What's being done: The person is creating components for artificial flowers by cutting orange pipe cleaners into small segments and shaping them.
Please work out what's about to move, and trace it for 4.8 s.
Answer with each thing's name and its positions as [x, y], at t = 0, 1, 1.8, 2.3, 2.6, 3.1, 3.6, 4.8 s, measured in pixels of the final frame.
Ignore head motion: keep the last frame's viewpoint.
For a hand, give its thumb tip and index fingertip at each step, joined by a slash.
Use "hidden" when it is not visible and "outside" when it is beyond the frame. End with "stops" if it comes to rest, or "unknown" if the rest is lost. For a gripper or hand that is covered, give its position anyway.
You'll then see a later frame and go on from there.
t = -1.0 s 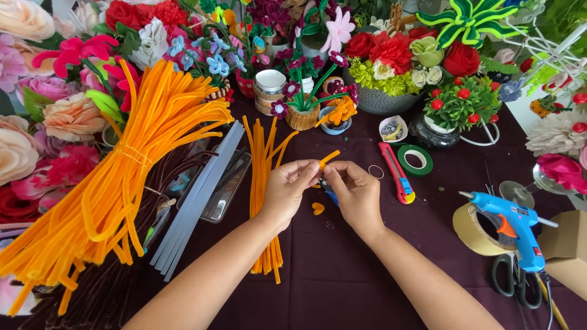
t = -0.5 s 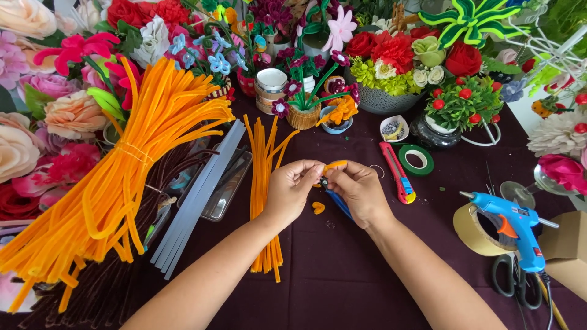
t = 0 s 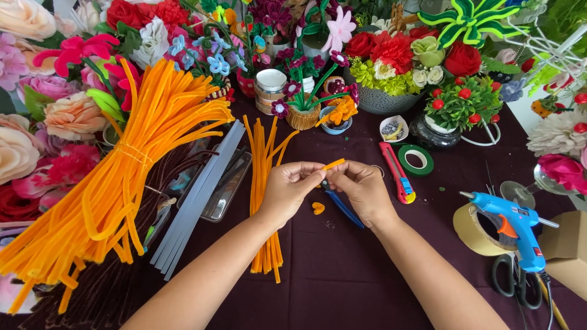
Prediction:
short orange pipe cleaner segment: [332, 165] [322, 174] [324, 175] [323, 173] [322, 173] [321, 192] [314, 199] [319, 183]
left hand: [325, 174]/[327, 166] [320, 170]/[325, 167] [322, 172]/[326, 172] [318, 175]/[322, 171] [318, 173]/[322, 171] [318, 185]/[323, 189] [319, 193]/[323, 198] [315, 180]/[320, 181]
right hand: [326, 177]/[326, 175] [322, 168]/[321, 164] [326, 168]/[327, 168] [330, 166]/[333, 167] [333, 166]/[335, 169] [328, 190]/[316, 191] [319, 209]/[314, 204] [324, 181]/[319, 177]

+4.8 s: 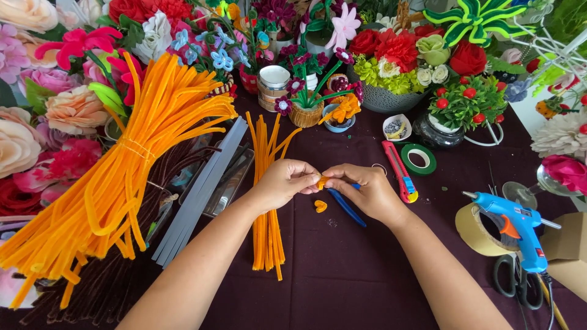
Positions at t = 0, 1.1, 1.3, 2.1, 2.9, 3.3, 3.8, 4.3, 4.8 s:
short orange pipe cleaner segment: [322, 182] [326, 175] [328, 175] [322, 165] [325, 163] [329, 165] [329, 164] [331, 161] [325, 168]
left hand: [318, 178]/[323, 179] [324, 173]/[330, 173] [325, 175]/[332, 174] [317, 163]/[321, 162] [322, 167]/[325, 166] [325, 168]/[328, 169] [326, 168]/[330, 168] [307, 167]/[313, 158] [310, 158]/[303, 146]
right hand: [328, 179]/[323, 176] [331, 176]/[328, 176] [329, 177]/[327, 175] [340, 164]/[329, 163] [331, 167]/[326, 167] [341, 160]/[329, 162] [337, 160]/[328, 155] [337, 162]/[332, 157] [332, 169]/[332, 154]

